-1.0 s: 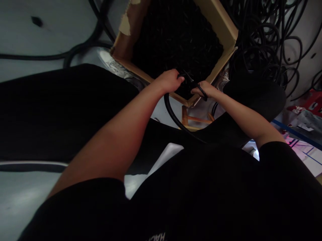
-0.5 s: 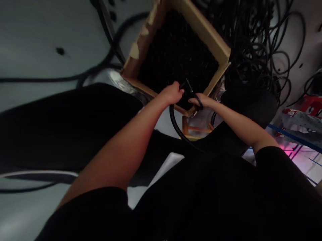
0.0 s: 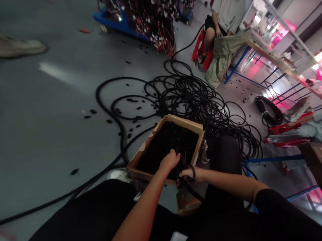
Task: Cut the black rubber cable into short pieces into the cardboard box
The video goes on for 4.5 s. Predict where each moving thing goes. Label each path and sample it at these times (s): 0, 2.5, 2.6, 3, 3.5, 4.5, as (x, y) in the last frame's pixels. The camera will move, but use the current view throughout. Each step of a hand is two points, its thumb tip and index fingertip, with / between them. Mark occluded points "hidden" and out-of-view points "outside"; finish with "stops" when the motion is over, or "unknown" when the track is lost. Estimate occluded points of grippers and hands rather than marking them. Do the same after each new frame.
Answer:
black-handled scissors: (185, 169) (188, 151) (185, 152) (185, 154) (186, 159) (185, 160)
long black rubber cable: (189, 187) (163, 202) (164, 203) (160, 206) stops
left hand: (178, 154)/(174, 155) (168, 148)/(168, 153) (170, 149)/(168, 155) (172, 155)/(171, 159) (172, 160)/(171, 159) (175, 162)/(175, 164)
right hand: (178, 177)/(179, 178) (180, 163)/(187, 156) (177, 164)/(186, 157) (176, 163)/(186, 160) (184, 165)/(191, 164) (184, 168)/(188, 166)

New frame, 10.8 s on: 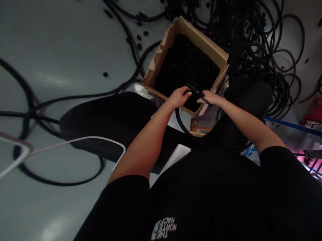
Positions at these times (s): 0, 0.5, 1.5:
left hand: (190, 93)/(190, 94) (189, 89)/(190, 92) (190, 88)/(190, 85)

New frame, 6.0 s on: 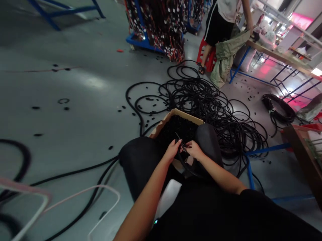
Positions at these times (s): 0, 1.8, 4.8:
black-handled scissors: hidden (197, 114) (179, 144)
long black rubber cable: (182, 163) (155, 127) (165, 172)
left hand: (183, 139)/(180, 142) (177, 116)/(158, 125) (175, 141)/(171, 146)

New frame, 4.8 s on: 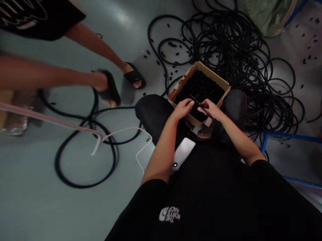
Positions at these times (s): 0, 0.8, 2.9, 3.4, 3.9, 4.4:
black-handled scissors: (200, 105) (202, 108) (206, 107) stops
long black rubber cable: (185, 127) (187, 129) (190, 132) stops
left hand: (197, 101)/(193, 105) (197, 104)/(196, 108) (200, 108)/(201, 108) (198, 108)/(198, 105) (197, 105)/(197, 106) (200, 107)/(199, 108)
right hand: (193, 110)/(201, 106) (200, 113)/(204, 108) (196, 109)/(204, 108) (199, 112)/(206, 108) (203, 111)/(207, 108) (197, 110)/(205, 108)

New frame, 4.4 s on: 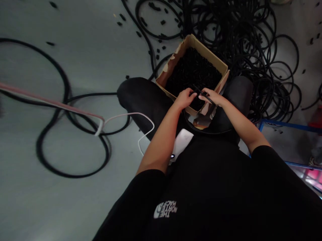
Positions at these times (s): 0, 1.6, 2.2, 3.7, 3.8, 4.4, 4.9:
long black rubber cable: (186, 118) (187, 117) (188, 115) (189, 114) (189, 114) (189, 114) (192, 103)
left hand: (196, 94)/(194, 95) (193, 86)/(192, 90) (197, 92)/(190, 89) (199, 92)/(191, 90) (199, 92)/(191, 90) (196, 86)/(190, 92) (188, 74)/(184, 74)

